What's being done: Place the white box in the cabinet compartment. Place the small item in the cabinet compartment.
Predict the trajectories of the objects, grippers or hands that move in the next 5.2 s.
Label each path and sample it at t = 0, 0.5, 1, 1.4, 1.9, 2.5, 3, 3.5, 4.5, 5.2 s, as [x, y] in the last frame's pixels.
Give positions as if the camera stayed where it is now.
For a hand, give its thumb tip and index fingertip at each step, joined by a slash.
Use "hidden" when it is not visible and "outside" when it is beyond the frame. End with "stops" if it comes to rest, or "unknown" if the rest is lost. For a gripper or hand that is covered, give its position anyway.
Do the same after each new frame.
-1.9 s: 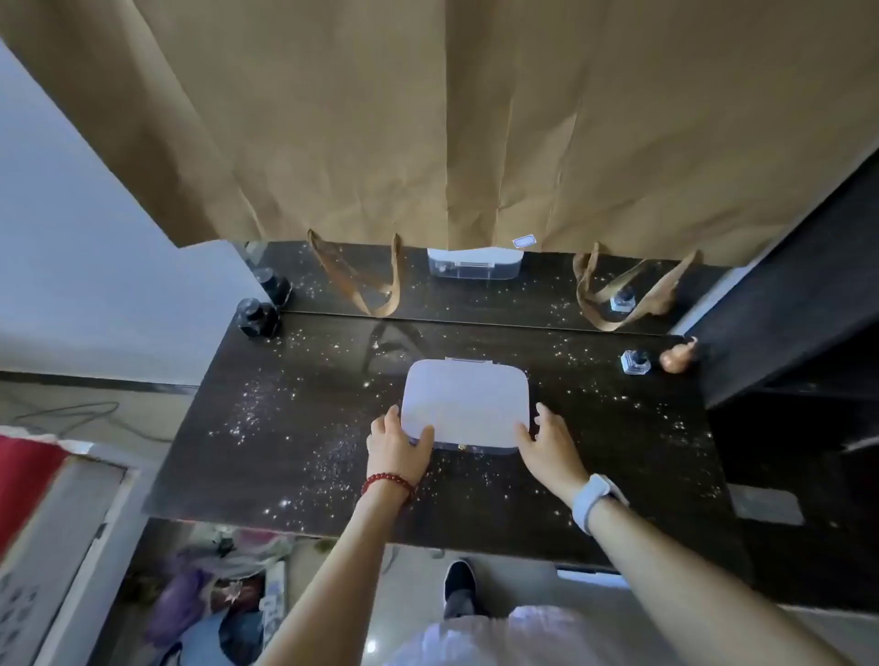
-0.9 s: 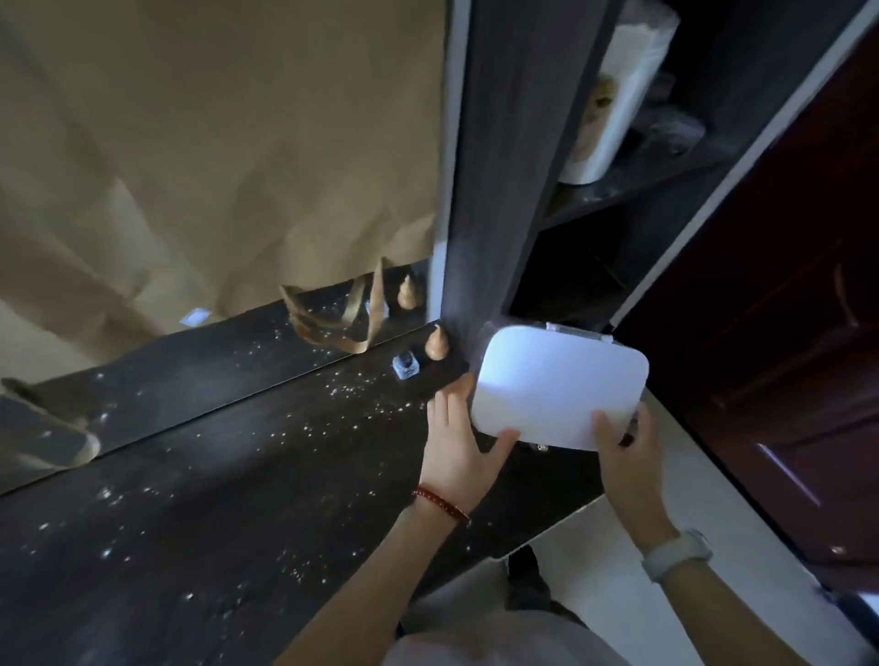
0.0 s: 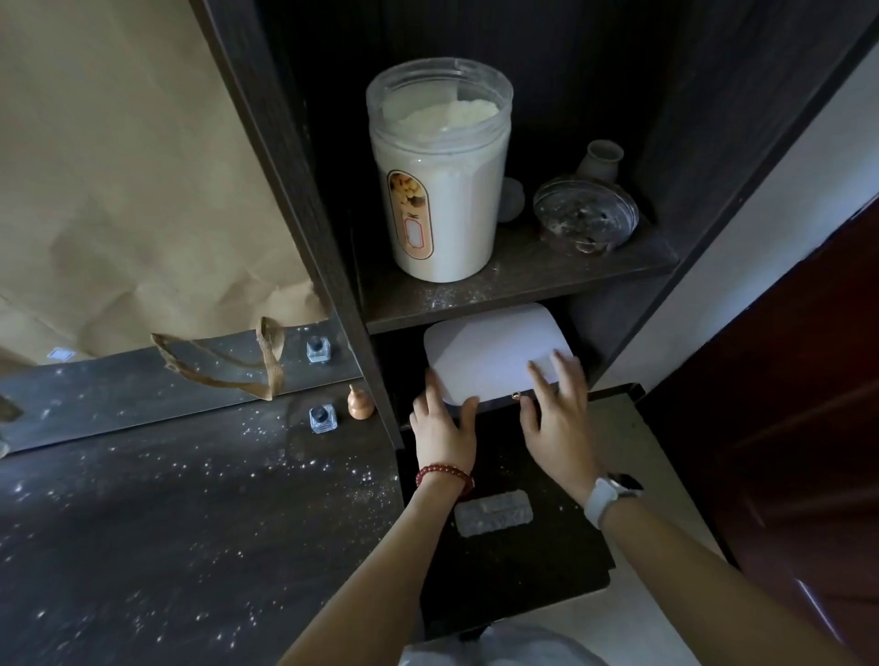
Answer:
small square glass bottle: [323, 417] [323, 417] [323, 417] [323, 417] [334, 440] [440, 408] [439, 398] [420, 380] hidden hidden
small orange gourd: [358, 402] [358, 402] [358, 402] [366, 433] [378, 481] [513, 472] [529, 465] [523, 446] [416, 389] [416, 389]
left hand: [474, 397]/[427, 368] [487, 403]/[441, 355] [310, 522]/[306, 495] [303, 441]/[296, 401] [337, 446]/[329, 426] [450, 414]/[427, 397] [454, 427]/[423, 390] [464, 440]/[436, 393] [405, 466]/[373, 411] [422, 552]/[385, 508]
right hand: [523, 400]/[529, 366] [531, 401]/[540, 344] [364, 509]/[344, 487] [352, 424]/[344, 416] [368, 490]/[372, 460] [504, 480]/[515, 457] [522, 474]/[529, 451] [521, 458]/[526, 432] [421, 416]/[429, 364] [504, 522]/[490, 483]

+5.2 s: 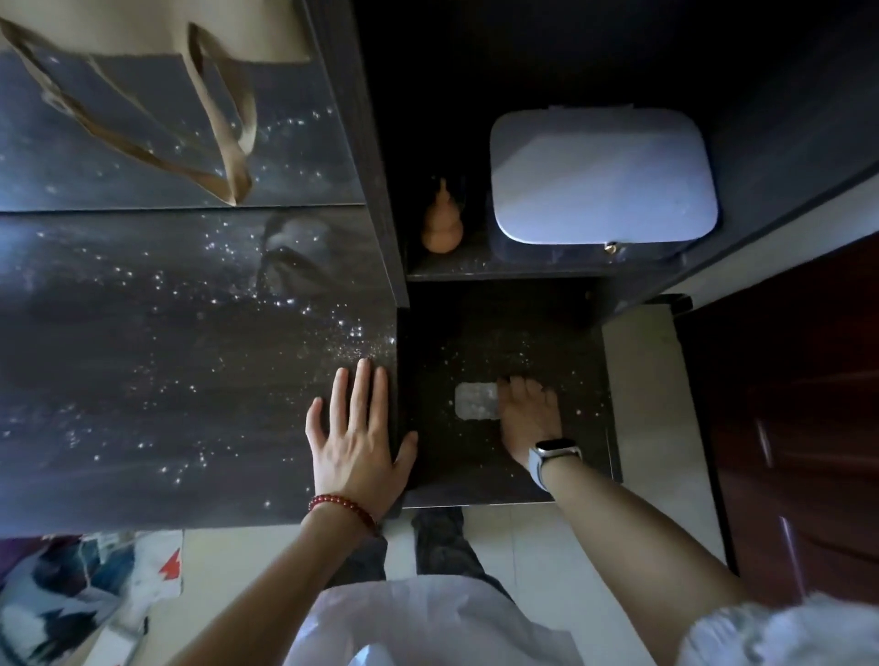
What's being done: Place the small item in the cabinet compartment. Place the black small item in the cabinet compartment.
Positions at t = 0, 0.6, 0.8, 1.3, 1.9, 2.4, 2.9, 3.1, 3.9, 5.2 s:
clear flat plastic case: [492, 401] [546, 350] [596, 199] [640, 172] stops
black ink bottle: outside outside outside outside outside outside outside outside outside [534, 200]
left hand: [411, 432]/[374, 373] [404, 418]/[377, 362] [406, 418]/[380, 361] [395, 415]/[374, 357] outside outside outside outside outside [388, 204]/[340, 134]
right hand: [511, 414]/[503, 369] [550, 383]/[582, 321] [607, 246]/[651, 185] [519, 302]/[524, 255] outside outside outside outside outside [516, 224]/[558, 134]

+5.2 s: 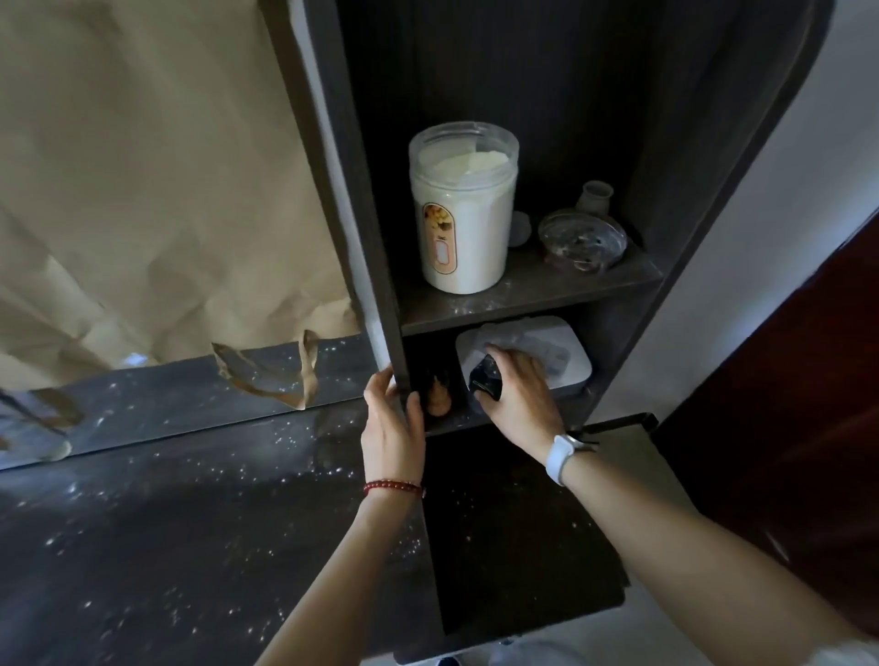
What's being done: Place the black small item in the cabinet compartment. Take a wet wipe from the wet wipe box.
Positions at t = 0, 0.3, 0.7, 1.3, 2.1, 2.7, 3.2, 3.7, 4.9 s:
black ink bottle: [486, 376] [495, 358] [502, 358] [502, 358] hidden hidden hidden hidden hidden
left hand: [411, 395]/[385, 368] [413, 390]/[385, 348] [415, 399]/[387, 358] outside unknown
right hand: [479, 391]/[488, 344] [482, 377]/[500, 329] [499, 419]/[517, 369] outside unknown

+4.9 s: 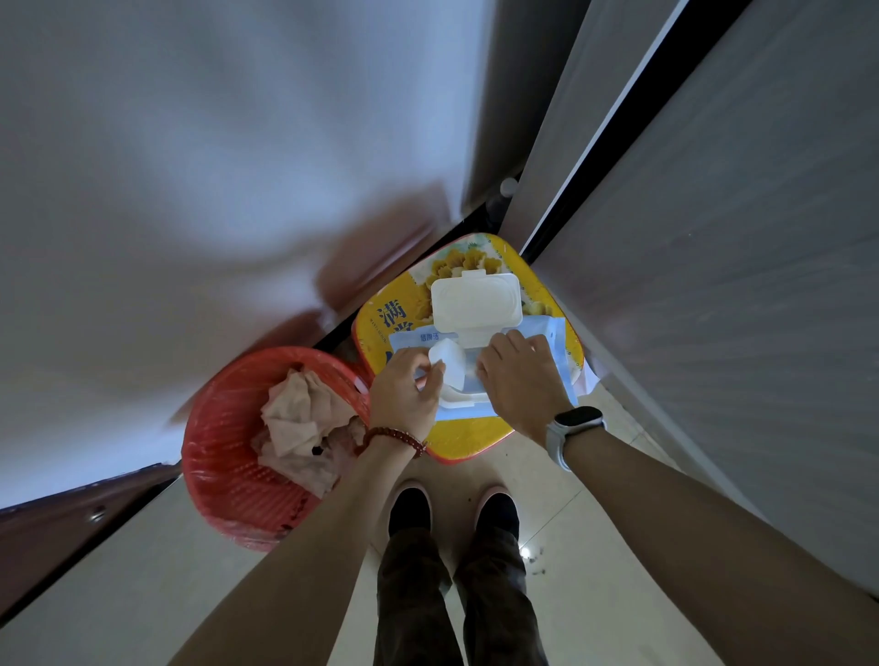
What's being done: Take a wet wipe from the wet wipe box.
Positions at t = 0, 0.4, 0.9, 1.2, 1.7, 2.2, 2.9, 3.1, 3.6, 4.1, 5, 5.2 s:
blue wet wipe pack: [475, 365] [475, 367] [476, 367] [476, 368] [475, 368] [477, 368] [478, 369] [476, 369] [476, 367] [476, 367] [490, 371] [490, 378]
white wet wipe: hidden hidden hidden hidden hidden [481, 368] [481, 368] [479, 367] [478, 364] [480, 362] [596, 306] [634, 322]
left hand: [439, 359]/[430, 373] [436, 360]/[428, 374] [435, 360]/[429, 374] [434, 361]/[429, 372] [433, 361]/[429, 374] [434, 359]/[428, 371] [432, 358]/[427, 368] [432, 358]/[428, 369] [430, 358]/[427, 369] [432, 358]/[427, 370] [471, 375]/[441, 345] [474, 350]/[443, 320]
right hand: [493, 374]/[500, 374] [489, 368]/[493, 365] [484, 366]/[493, 369] [496, 372]/[496, 370] [500, 365]/[499, 370] [493, 360]/[492, 350] [501, 337]/[500, 334] [495, 385]/[487, 365] [489, 342]/[494, 353] [483, 347]/[481, 356] [634, 246]/[621, 272] [669, 242]/[667, 285]

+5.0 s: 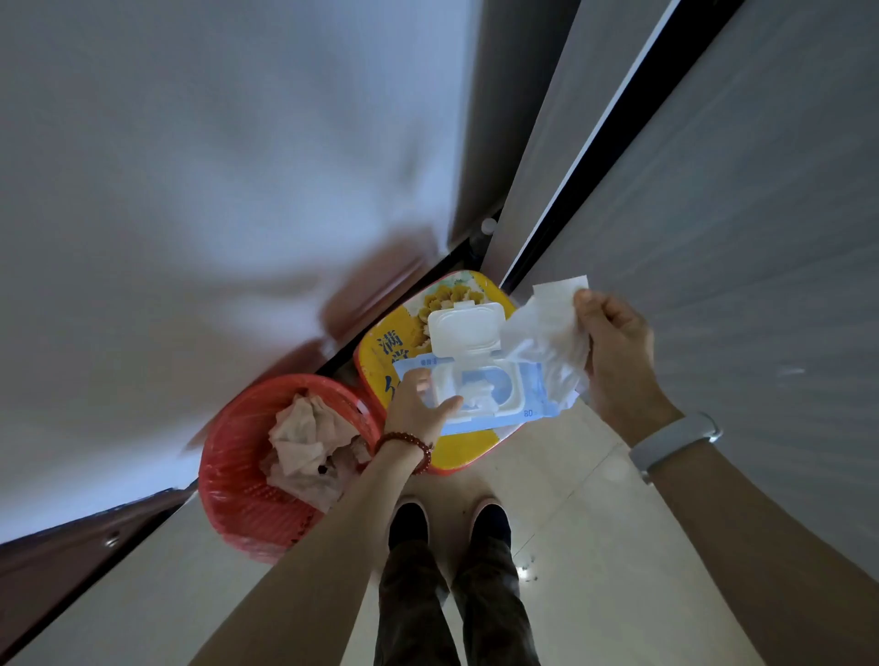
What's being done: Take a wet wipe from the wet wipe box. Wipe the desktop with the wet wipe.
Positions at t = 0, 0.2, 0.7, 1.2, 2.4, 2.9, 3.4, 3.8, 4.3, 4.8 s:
white wet wipe: [552, 338] [570, 353] hidden hidden hidden hidden hidden hidden hidden hidden
left hand: [459, 394]/[433, 370] [461, 374]/[435, 350] unknown
right hand: [579, 291]/[569, 312] [594, 295]/[590, 327] unknown

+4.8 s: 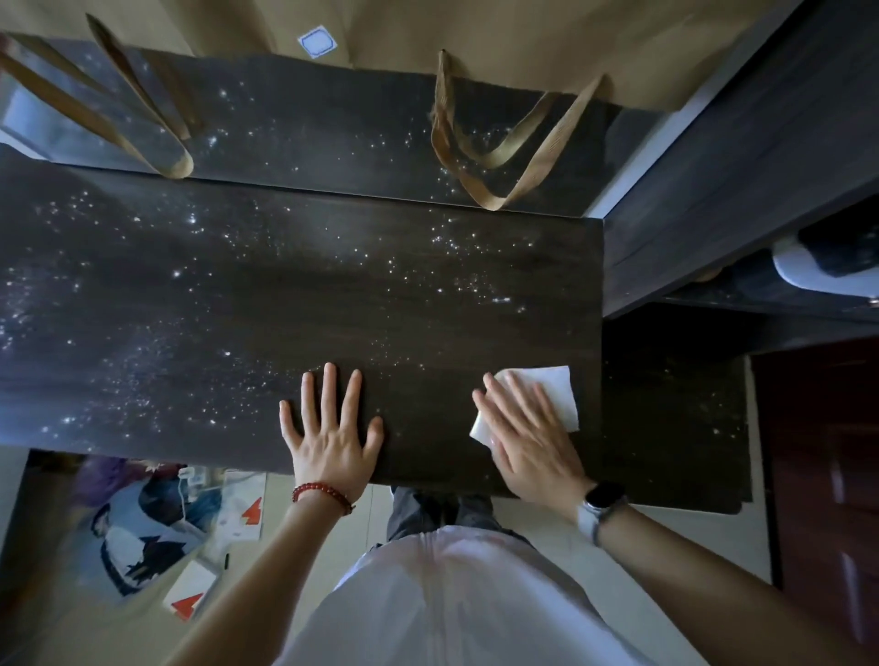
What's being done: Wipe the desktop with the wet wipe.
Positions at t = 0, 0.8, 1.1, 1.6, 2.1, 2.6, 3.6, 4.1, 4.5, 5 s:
white wet wipe: [527, 404] [442, 477] [522, 470] [564, 370] [524, 280] [430, 247] [192, 223] [434, 314] [322, 314] [268, 389]
left hand: [377, 415]/[351, 368] [375, 415]/[353, 370] [372, 415]/[352, 369] [373, 378]/[352, 342] [372, 344]/[340, 302] [359, 338]/[335, 302] [56, 325]/[65, 303] [179, 327]/[192, 294] [144, 325]/[144, 293] [167, 329]/[183, 297]
right hand: [496, 431]/[483, 385] [415, 478]/[405, 475] [502, 484]/[498, 456] [533, 367]/[552, 336] [488, 290]/[506, 263] [391, 259]/[403, 230] [137, 230]/[165, 199] [396, 284]/[440, 271] [289, 330]/[299, 301] [233, 403]/[242, 366]

